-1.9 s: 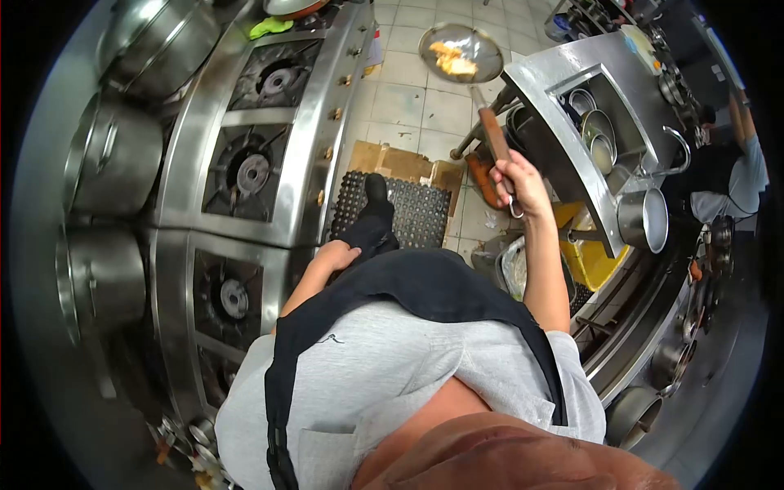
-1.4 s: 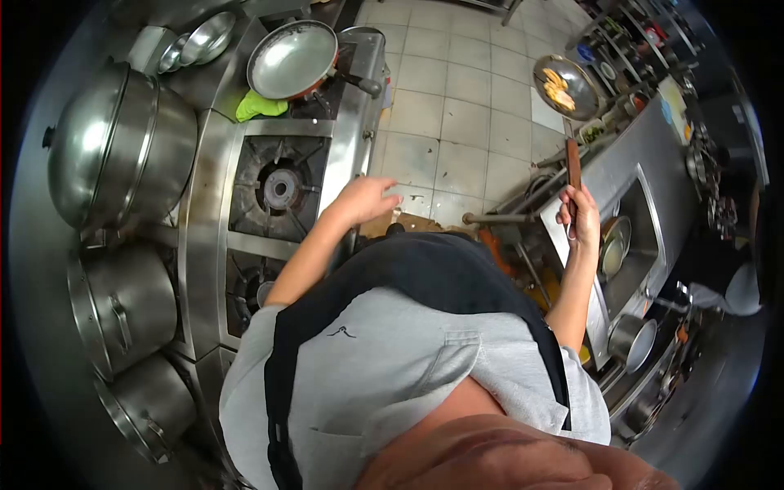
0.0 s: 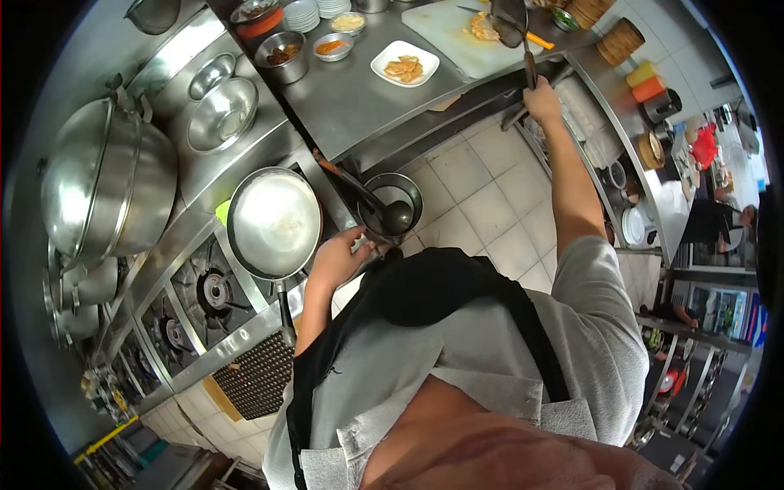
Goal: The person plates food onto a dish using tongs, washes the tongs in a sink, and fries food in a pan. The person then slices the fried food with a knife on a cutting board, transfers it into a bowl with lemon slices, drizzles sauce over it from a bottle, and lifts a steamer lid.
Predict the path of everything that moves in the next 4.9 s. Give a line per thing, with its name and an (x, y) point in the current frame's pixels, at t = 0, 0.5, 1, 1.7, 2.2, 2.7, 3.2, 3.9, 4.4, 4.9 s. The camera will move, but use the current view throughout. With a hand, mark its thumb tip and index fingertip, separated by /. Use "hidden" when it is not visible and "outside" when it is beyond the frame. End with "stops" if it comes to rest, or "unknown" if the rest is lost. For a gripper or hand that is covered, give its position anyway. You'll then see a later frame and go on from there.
wire strainer with wooden handle: (511, 21) (559, 60) (157, 365) (166, 462) (106, 441) (81, 382) hidden hidden hidden hidden
left hand: (372, 247)/(363, 231) (406, 313)/(389, 294) (286, 425)/(274, 418) (224, 471)/(225, 470) (131, 449)/(136, 450) (96, 394)/(100, 394) (101, 391)/(105, 385) (215, 438)/(218, 431) unknown
right hand: (528, 87)/(536, 81) (480, 166)/(479, 157) (262, 412)/(253, 402) (210, 388)/(212, 388) (192, 382)/(194, 378) (205, 410)/(209, 407) (207, 432)/(213, 428) (286, 474)/(291, 470) unknown

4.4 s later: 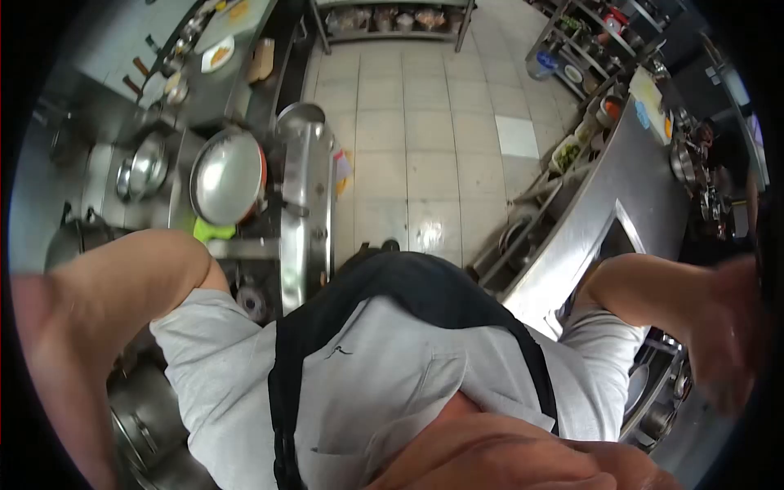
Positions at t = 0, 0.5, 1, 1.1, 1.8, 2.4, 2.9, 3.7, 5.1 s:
lime green cloth: (213, 230) (213, 230) (213, 230) (213, 230) (213, 230) (213, 230) (198, 223) (202, 296) (200, 69)

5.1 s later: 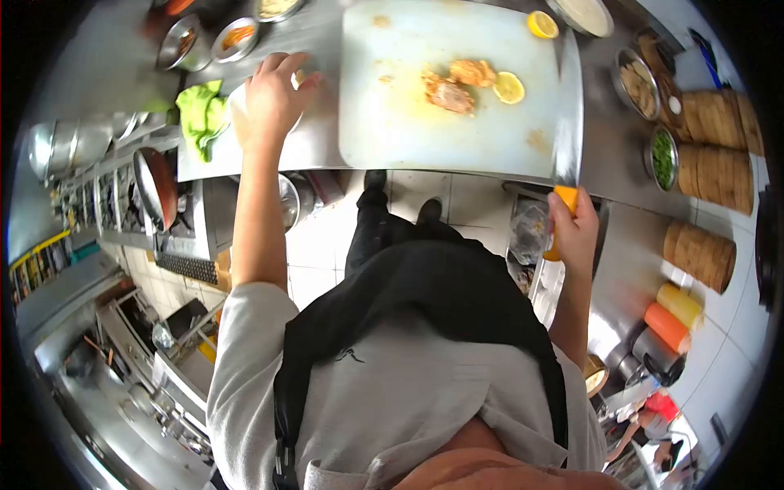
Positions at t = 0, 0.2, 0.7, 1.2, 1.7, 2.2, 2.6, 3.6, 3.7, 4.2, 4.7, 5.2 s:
larger fried chicken piece: (450, 96) (450, 96) (450, 96) (450, 96) (414, 117) (419, 115) (421, 115) (413, 110) (414, 110) (421, 105) stops
knife with orange handle: (567, 165) (550, 167) (512, 171) (492, 162) (474, 151) (460, 160) (444, 134) (444, 122) (440, 119) (425, 126) (421, 117) (424, 123)
left hand: (321, 78)/(314, 57) (417, 103)/(431, 62) (360, 82)/(359, 69) (297, 95)/(295, 86) (405, 129)/(402, 95) (411, 119)/(399, 99) (410, 119)/(400, 98) (401, 117)/(394, 102) (400, 116)/(394, 103) (398, 114)/(393, 103) (399, 118)/(393, 106) (396, 111)/(392, 99)
right hand: (551, 195)/(555, 196) (542, 198)/(547, 189) (511, 206)/(519, 188) (495, 195)/(504, 177) (480, 179)/(482, 130) (490, 223)/(475, 171) (471, 187)/(454, 139) (464, 166)/(450, 114) (467, 167)/(452, 116) (452, 168)/(436, 118) (442, 157)/(425, 105) (446, 155)/(431, 107)

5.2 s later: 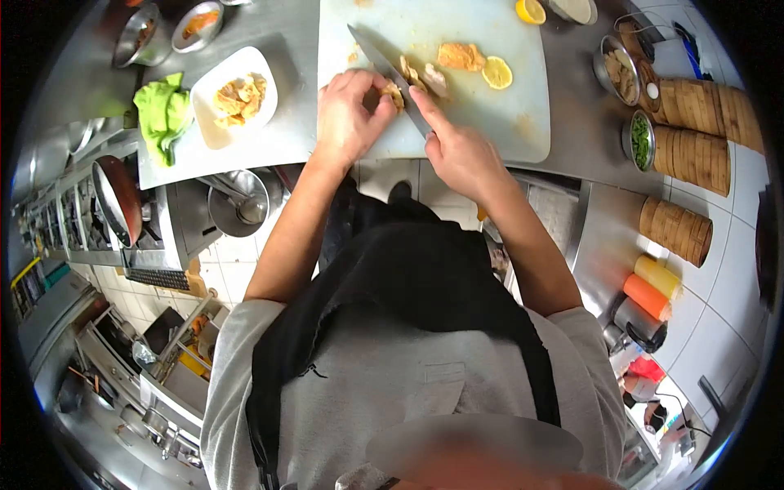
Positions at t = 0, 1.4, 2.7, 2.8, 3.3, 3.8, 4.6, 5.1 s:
larger fried chicken piece: (405, 86) (401, 81) (242, 89) stops
smaller fried chicken piece: (461, 56) (461, 56) (461, 56) (457, 56) (435, 74) (412, 90) (419, 93) (424, 94)
knife with orange handle: (414, 110) (582, 116) (582, 116) (582, 116) (580, 118) (588, 150) (465, 146) (454, 110)
left hand: (383, 97)/(379, 84) (390, 98)/(383, 57) (243, 97)/(190, 68) (282, 77)/(246, 47) (431, 88)/(445, 58) (416, 116)/(404, 85) (416, 105)/(414, 82) (411, 109)/(409, 83)
right hand: (438, 144)/(423, 93) (402, 101)/(418, 65) (328, 67)/(310, 23) (448, 70)/(457, 30) (585, 154)/(598, 136) (572, 175)/(585, 160) (475, 182)/(478, 143) (465, 148)/(469, 93)

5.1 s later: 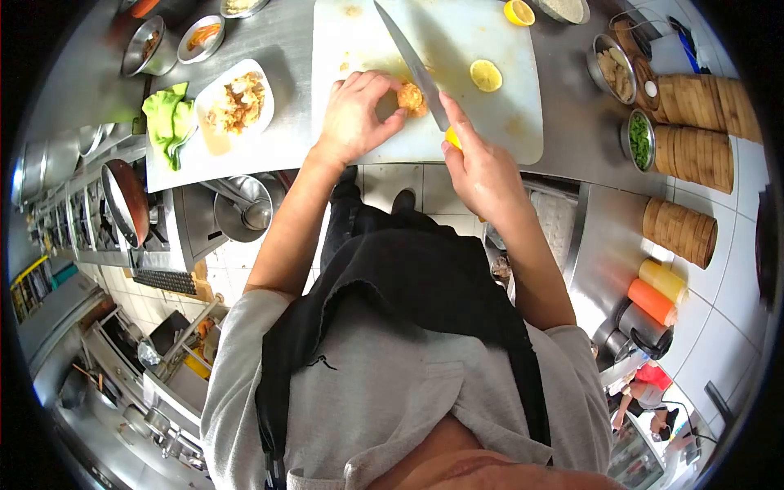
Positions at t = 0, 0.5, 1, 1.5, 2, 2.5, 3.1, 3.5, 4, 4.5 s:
smaller fried chicken piece: (412, 99) (413, 91) (415, 91) (415, 91) (388, 80) (226, 111) (238, 121) (234, 116) stops
knife with orange handle: (439, 113) (444, 145) (535, 123) (587, 120) stops
left hand: (398, 114)/(395, 89) (404, 110)/(401, 90) (360, 106)/(353, 80) (382, 123)/(372, 87) (376, 104)/(362, 74) (229, 134)/(204, 102) (243, 147)/(215, 118) (232, 134)/(214, 125) (234, 131)/(197, 112) (230, 136)/(215, 124)
right hand: (448, 149)/(450, 95) (455, 183)/(454, 133) (531, 148)/(543, 108) (510, 133)/(523, 96) (396, 95)/(384, 60) (245, 124)/(223, 88) (251, 115)/(243, 88) (258, 107)/(247, 93) (259, 93)/(243, 81) (249, 95)/(241, 81)

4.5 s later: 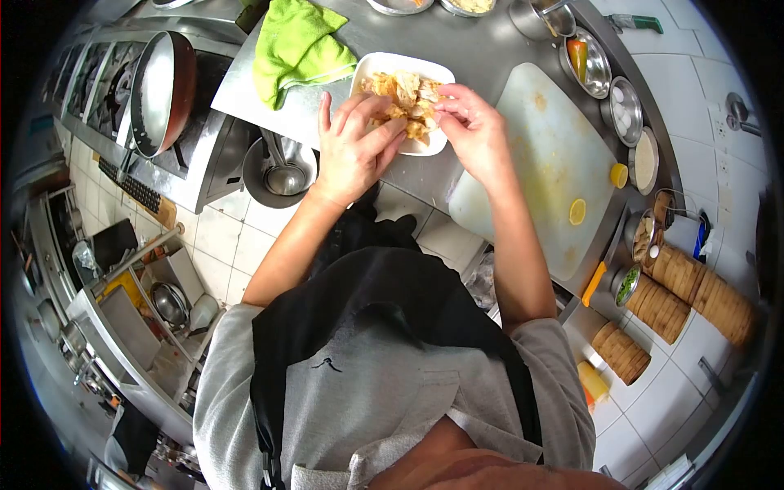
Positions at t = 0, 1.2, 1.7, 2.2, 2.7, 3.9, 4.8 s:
left hand: (398, 138)/(400, 119) (401, 132)/(386, 88) (405, 140)/(387, 92) (402, 139)/(390, 95) (400, 135)/(388, 92) (409, 147)/(404, 112) (583, 215)/(582, 205)
right hand: (440, 113)/(440, 91) (433, 116)/(436, 99) (450, 118)/(449, 99) (467, 114)/(461, 106) (431, 108)/(419, 96) (531, 160)/(528, 139) (581, 223)/(586, 218)

